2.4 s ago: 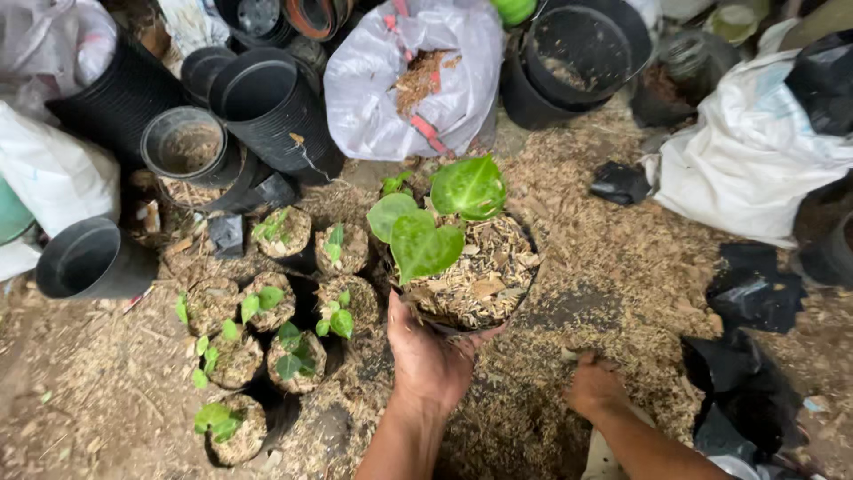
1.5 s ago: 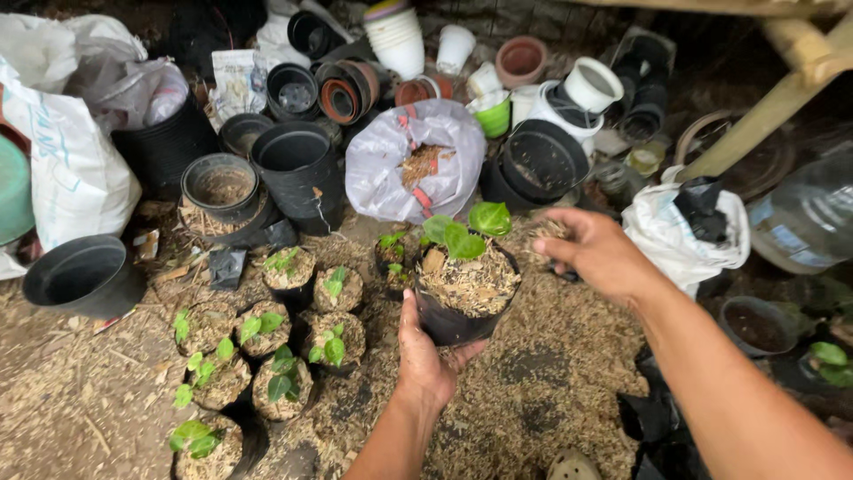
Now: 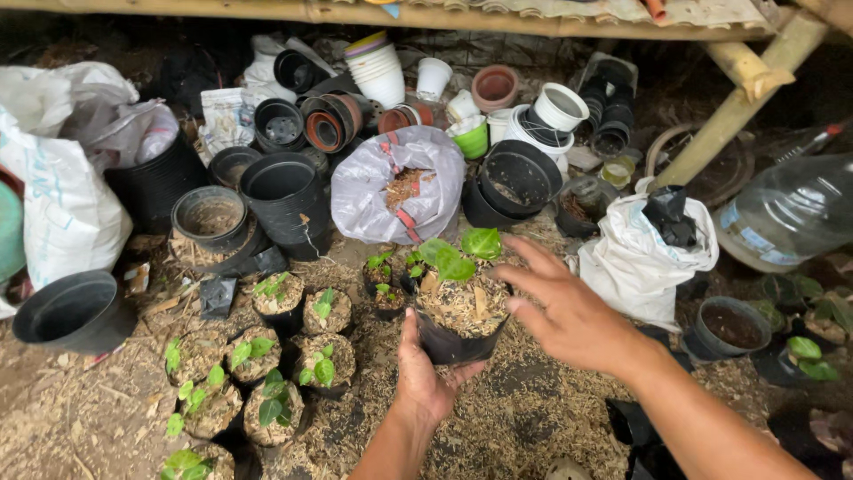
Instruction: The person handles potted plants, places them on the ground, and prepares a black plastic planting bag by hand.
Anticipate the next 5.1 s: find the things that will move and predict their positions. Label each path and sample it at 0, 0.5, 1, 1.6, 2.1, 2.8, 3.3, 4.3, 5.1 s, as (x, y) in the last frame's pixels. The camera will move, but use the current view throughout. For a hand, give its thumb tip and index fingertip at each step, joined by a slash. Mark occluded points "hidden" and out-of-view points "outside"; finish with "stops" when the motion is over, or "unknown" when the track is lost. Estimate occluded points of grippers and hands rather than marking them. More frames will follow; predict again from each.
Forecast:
green seedling in black plastic planting bag: (461, 307) (464, 325) (461, 323) (465, 320) (464, 310) (461, 310) (460, 304) (465, 300) (465, 289)
right hand: (519, 304)/(496, 282) (513, 308)/(498, 282) (493, 374)/(494, 322) (490, 375)/(493, 341) (488, 363)/(490, 338) (483, 356)/(488, 350) (470, 359)/(480, 327) (475, 339)/(472, 326) (469, 324)/(466, 311)

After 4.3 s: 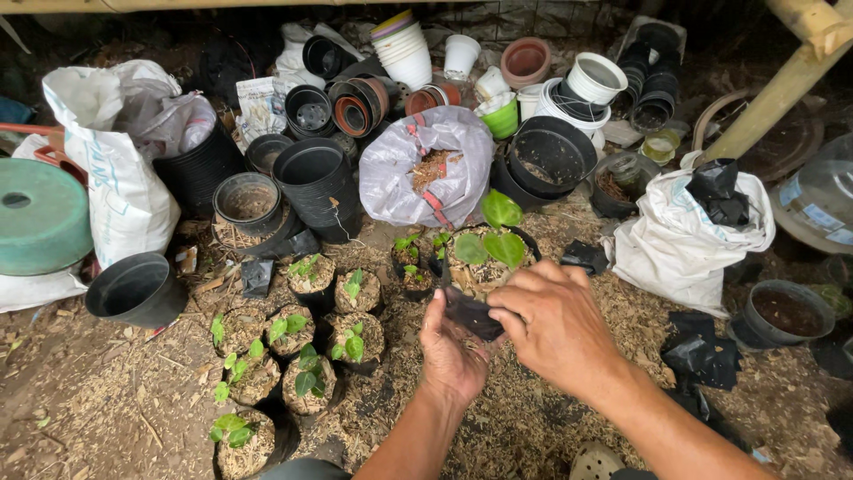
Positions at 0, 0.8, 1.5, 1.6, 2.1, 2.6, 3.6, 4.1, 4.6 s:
green seedling in black plastic planting bag: (485, 280) (485, 270) (483, 262) (483, 261) (484, 257) (479, 256) (486, 259) (492, 266) (437, 279)
left hand: (434, 291)/(459, 290) (436, 287)/(466, 282) (441, 283)/(465, 275) (441, 285)/(466, 274) (448, 286)/(460, 274) (437, 280)/(457, 267) (438, 280)/(464, 270) (446, 284)/(463, 273) (372, 291)/(400, 274)
right hand: (495, 319)/(492, 306) (489, 304)/(485, 291) (486, 292)/(490, 280) (487, 293)/(491, 281) (472, 292)/(487, 259) (469, 294)/(483, 251) (477, 294)/(483, 266) (486, 296)/(487, 265) unknown

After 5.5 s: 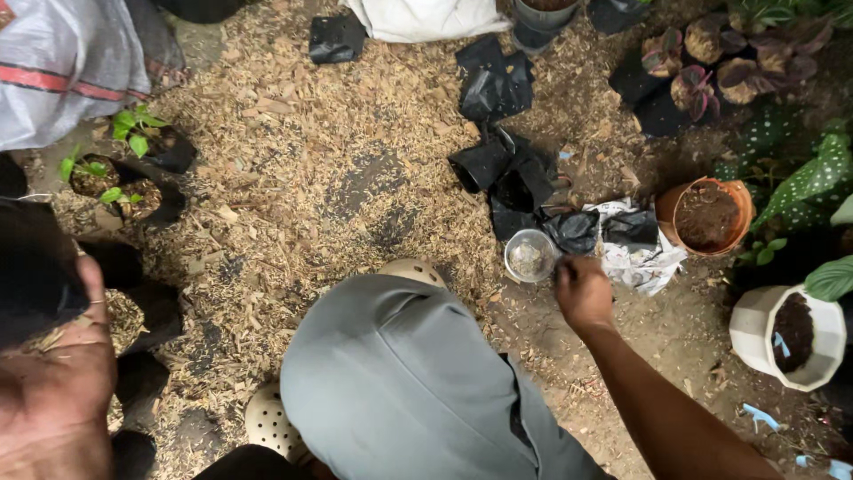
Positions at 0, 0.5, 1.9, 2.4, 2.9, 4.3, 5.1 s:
green seedling in black plastic planting bag: (29, 273) outside outside outside (42, 199) outside outside
left hand: outside/(6, 266) outside outside outside outside/(37, 212) outside outside/(21, 272)
right hand: (560, 268)/(562, 260) (515, 268)/(513, 244) unknown

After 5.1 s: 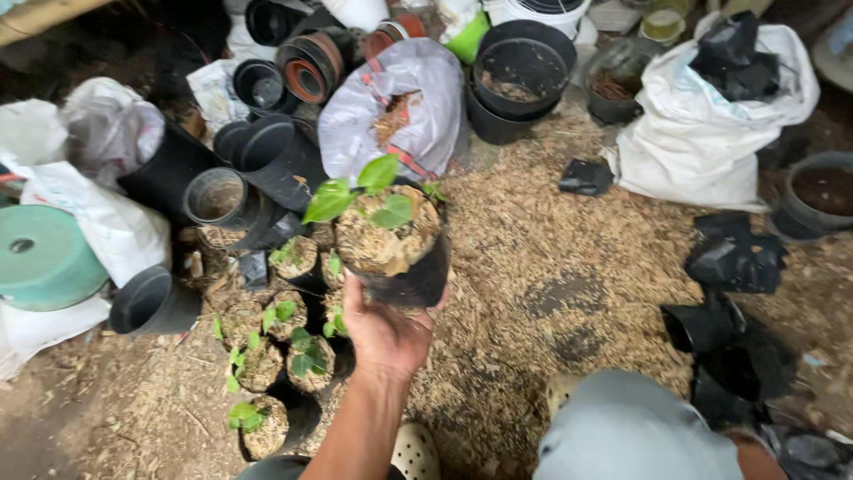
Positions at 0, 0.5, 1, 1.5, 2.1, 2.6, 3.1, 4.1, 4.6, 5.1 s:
green seedling in black plastic planting bag: (392, 245) (408, 253) (443, 255) (485, 255) (475, 248) (432, 229) (420, 229) (388, 228) (389, 247) (387, 247)
left hand: (347, 266)/(398, 249) (355, 272)/(404, 254) (373, 260)/(433, 244) (410, 250)/(469, 251) (400, 245)/(461, 243) (365, 252)/(421, 230) (358, 256)/(408, 230) (327, 267)/(377, 238) (321, 273)/(386, 251) (322, 273)/(375, 243)

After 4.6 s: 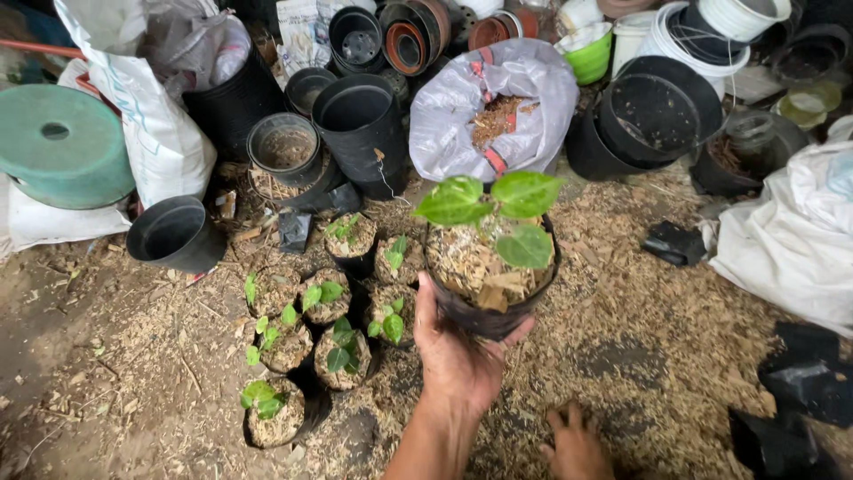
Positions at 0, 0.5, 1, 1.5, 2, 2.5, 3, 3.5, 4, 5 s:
green seedling in black plastic planting bag: (490, 267) (493, 268) (509, 256) (513, 258) (505, 259) (521, 263) (511, 259) (497, 242) (467, 246) (478, 246)
left hand: (412, 276)/(476, 267) (415, 277)/(472, 255) (433, 271)/(483, 250) (435, 272)/(487, 252) (432, 273)/(485, 254) (445, 272)/(494, 258) (437, 271)/(488, 255) (422, 254)/(479, 233) (392, 269)/(445, 247) (408, 272)/(458, 254)
right hand: (545, 450)/(556, 411) (558, 392)/(564, 385) (603, 198)/(595, 176) (589, 215)/(570, 199) (580, 294)/(544, 262) (590, 249)/(544, 217) (582, 288)/(552, 239) (623, 267)/(621, 237) (518, 453)/(526, 409) (566, 375)/(558, 365)

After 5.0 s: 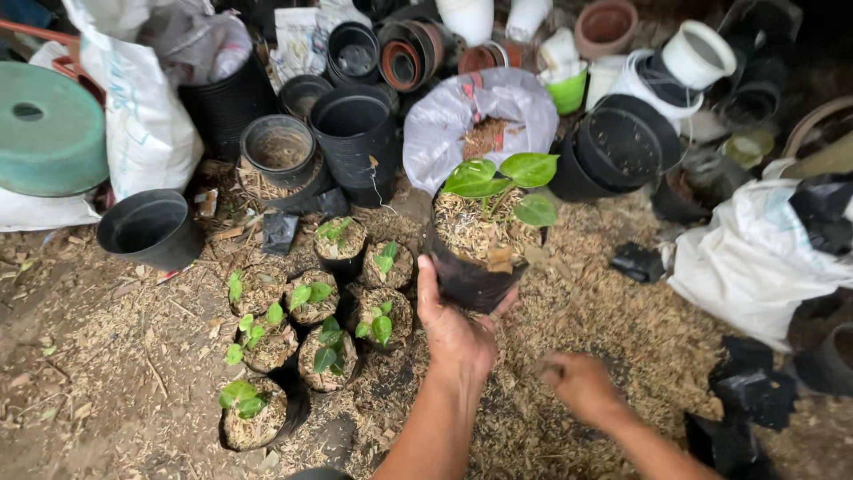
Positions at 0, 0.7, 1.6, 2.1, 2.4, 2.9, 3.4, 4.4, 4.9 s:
green seedling in black plastic planting bag: (482, 244) (519, 249) (523, 254) (527, 250) (523, 246) (530, 241) (538, 243) (509, 256) (489, 256)
left hand: (418, 262)/(461, 250) (452, 262)/(482, 250) (455, 263)/(489, 246) (460, 260)/(492, 248) (456, 260)/(496, 244) (467, 257)/(501, 248) (470, 255)/(503, 254) (441, 250)/(476, 252) (419, 261)/(451, 263)
right hand: (546, 378)/(538, 368) (552, 285)/(543, 249) (552, 316)/(567, 257) (548, 303)/(583, 231) (557, 300)/(576, 260) (574, 291)/(584, 259) (563, 299)/(574, 269) (574, 301)/(576, 286) (456, 426)/(446, 394)

